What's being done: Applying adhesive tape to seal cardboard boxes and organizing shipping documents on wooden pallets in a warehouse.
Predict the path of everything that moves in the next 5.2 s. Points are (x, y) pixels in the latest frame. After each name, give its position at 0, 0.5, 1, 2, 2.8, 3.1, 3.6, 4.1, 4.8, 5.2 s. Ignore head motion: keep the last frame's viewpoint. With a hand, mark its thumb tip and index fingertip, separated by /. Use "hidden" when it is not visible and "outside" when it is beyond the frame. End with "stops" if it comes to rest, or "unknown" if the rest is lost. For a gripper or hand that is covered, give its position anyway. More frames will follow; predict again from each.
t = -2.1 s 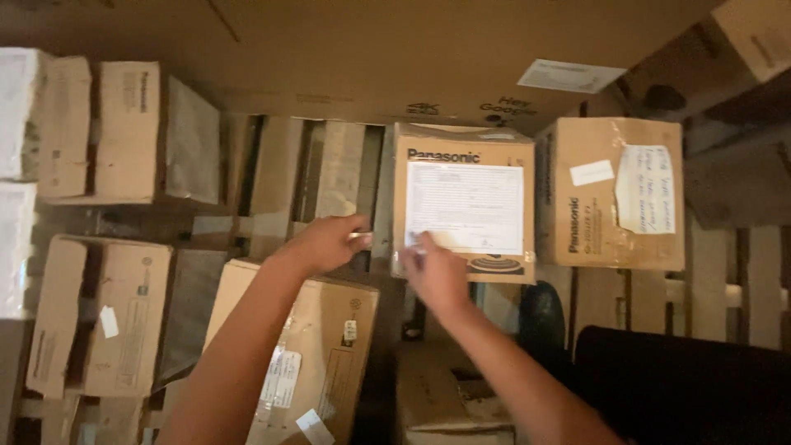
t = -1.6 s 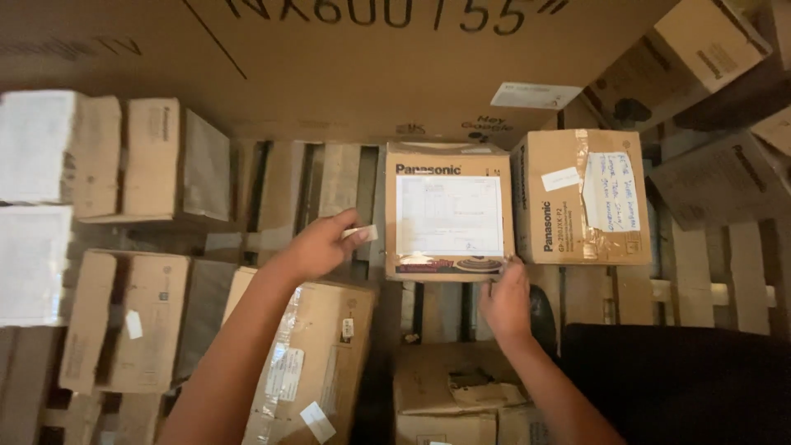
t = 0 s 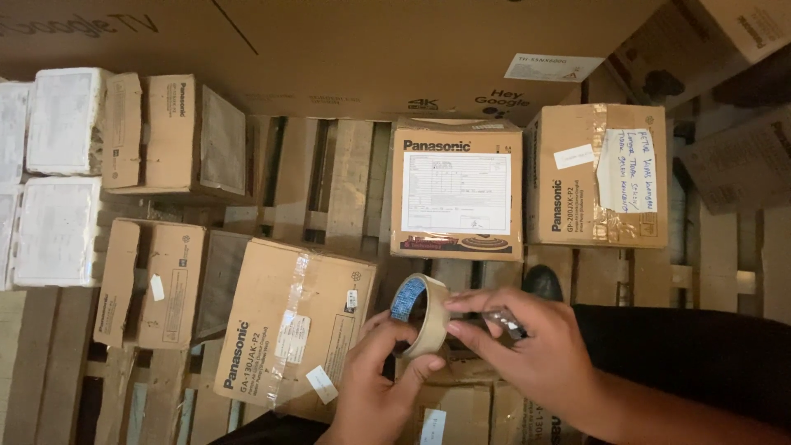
roll of clear tape: (419, 316) (413, 320) (418, 322) (369, 296) (302, 266) (298, 242) (273, 229) (275, 235) (286, 250) (291, 298)
small metal cutter: (504, 323) (498, 307) (467, 293) (437, 274) (351, 257) (356, 257) (377, 238) (311, 250) (312, 257) (305, 299)
left hand: (437, 355)/(420, 350) (442, 356)/(420, 355) (446, 352)/(428, 359) (392, 319)/(372, 313) (315, 298)/(314, 286) (307, 282)/(307, 275) (283, 266)/(286, 260) (284, 264)/(289, 262) (302, 282)/(288, 281) (287, 324)/(287, 318)
right hand: (451, 335)/(464, 319) (451, 317)/(482, 327) (458, 311)/(464, 311) (421, 292)/(431, 290) (351, 256)/(343, 261) (355, 257)/(346, 255) (357, 241)/(351, 225) (299, 256)/(301, 234) (309, 267)/(304, 239) (418, 252)/(411, 241)

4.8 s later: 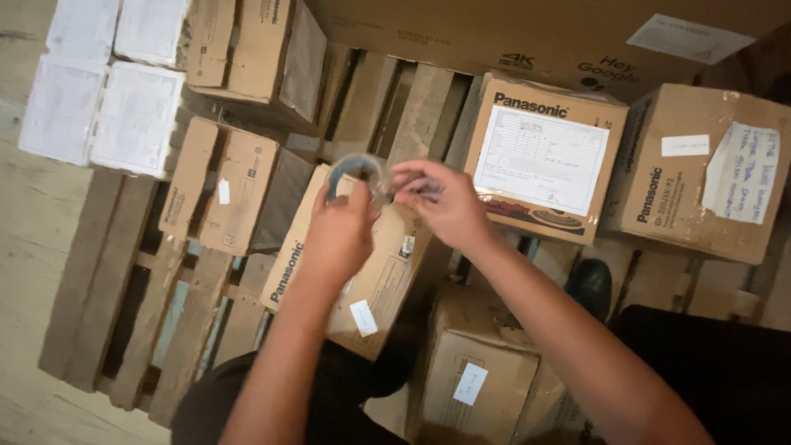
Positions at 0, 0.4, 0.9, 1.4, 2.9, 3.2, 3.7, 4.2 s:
roll of clear tape: (358, 182) (342, 234) (350, 252) (336, 246) stops
small metal cutter: (405, 185) (363, 235) hidden hidden (350, 255) stops
Panasonic GP-200JXK box with taped form: (541, 157) (541, 157) (541, 157) (542, 149) (542, 176) (532, 198) (526, 201) (526, 143)
left hand: (377, 214)/(364, 210) (339, 256)/(340, 250) (348, 212)/(354, 217) (526, 71)/(509, 84) (464, 136)/(467, 155) (460, 151)/(466, 170) (462, 145)/(476, 168) (448, 137)/(468, 139)
right hand: (395, 197)/(393, 169) (495, 210)/(488, 198) (624, 137)/(621, 122) (597, 107)/(595, 125) (573, 151)/(609, 164) (571, 153)/(605, 176) (571, 166)/(599, 189) (577, 95)/(590, 92)

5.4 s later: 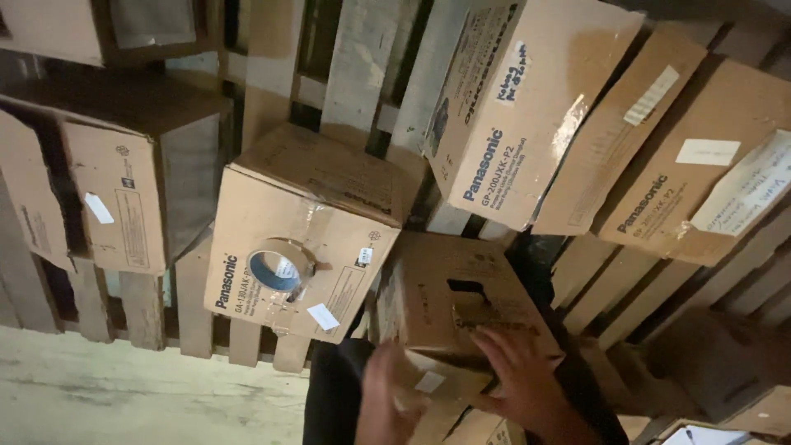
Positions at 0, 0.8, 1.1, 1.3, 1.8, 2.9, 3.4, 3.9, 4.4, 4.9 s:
large Panasonic box with handle slot: (467, 346) (456, 346) (457, 344) (456, 352) (443, 376) stops
left hand: (426, 388)/(399, 345) (393, 384)/(381, 346) (390, 394)/(380, 340) (393, 361)/(376, 338) outside outside outside outside outside outside
right hand: (470, 389)/(477, 334) (450, 358)/(458, 318) (451, 354)/(460, 314) (458, 355)/(462, 310) outside outside outside outside outside outside

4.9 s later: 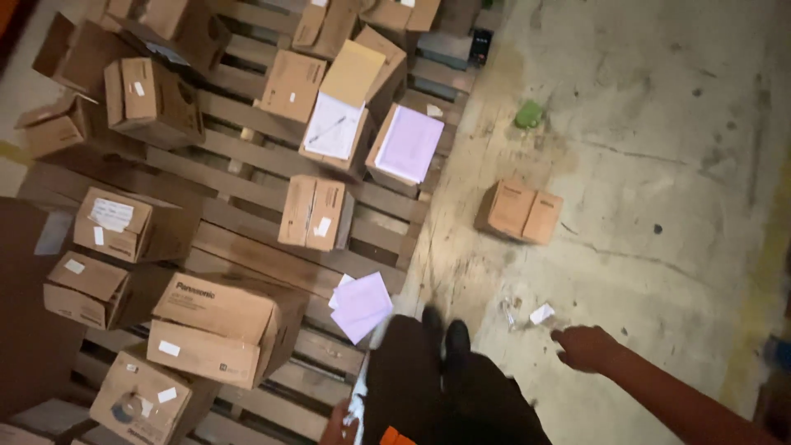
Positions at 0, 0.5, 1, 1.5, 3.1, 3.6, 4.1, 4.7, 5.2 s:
purple copy sheet: (410, 143) (410, 143) (410, 143) (410, 143) (357, 212) (350, 303) (364, 265) stops
left hand: (355, 409)/(351, 391) (389, 331)/(395, 331) (412, 254)/(415, 256) (468, 194)/(463, 195) (364, 240)/(356, 240) (362, 320)/(363, 328) (402, 181)/(386, 184) (417, 167)/(391, 174) (416, 166)/(393, 167)
right hand: (560, 357)/(556, 344) (545, 274)/(536, 270) (514, 153)/(505, 153) (478, 110)/(471, 112) unknown

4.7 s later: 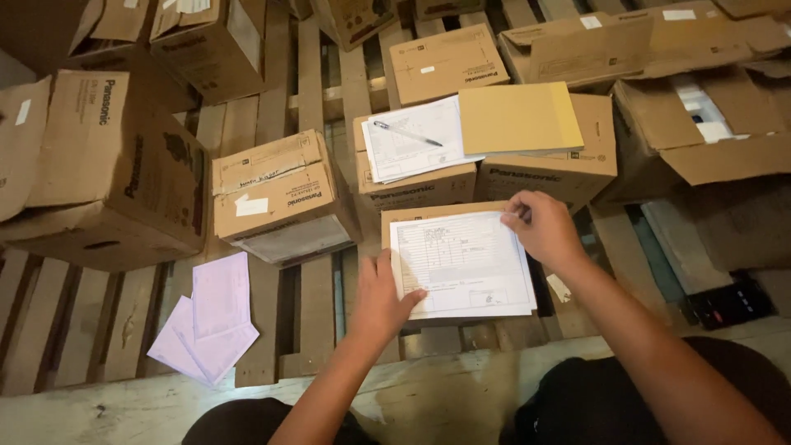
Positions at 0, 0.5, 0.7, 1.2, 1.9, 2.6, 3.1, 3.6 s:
white form sheet: (460, 263) (462, 261) (463, 257) (451, 266) (350, 262) (362, 305) (357, 339) (270, 417)
purple copy sheet: hidden hidden hidden (491, 304) (478, 280) (483, 272) stops
left hand: (424, 293)/(387, 253) (428, 291)/(398, 248) (450, 311)/(443, 272) (488, 333)/(429, 253) (321, 267)/(305, 257) (318, 300)/(319, 302) (310, 347)/(316, 347) (215, 431)/(224, 420)
right hand: (506, 220)/(509, 214) (509, 205)/(503, 199) (505, 206)/(500, 200) (465, 238)/(451, 223) (426, 293)/(437, 248) (419, 280)/(410, 246) stops

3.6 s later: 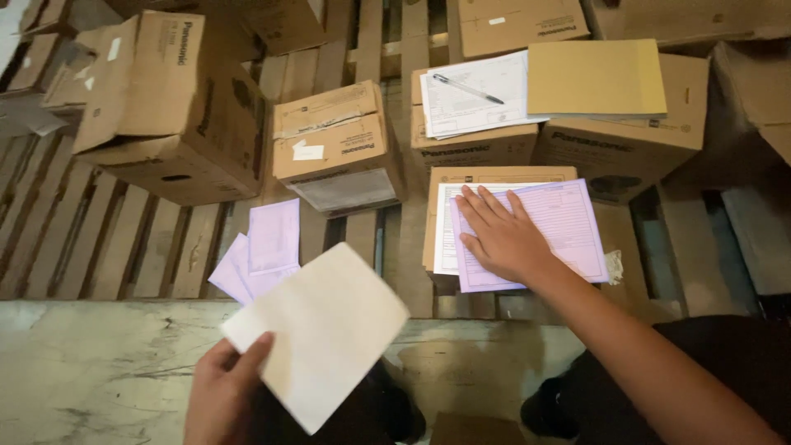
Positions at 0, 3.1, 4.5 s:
white form sheet: (315, 336) outside outside
left hand: (269, 338)/(276, 332) outside outside
right hand: (461, 236)/(458, 197) outside outside/(15, 160)

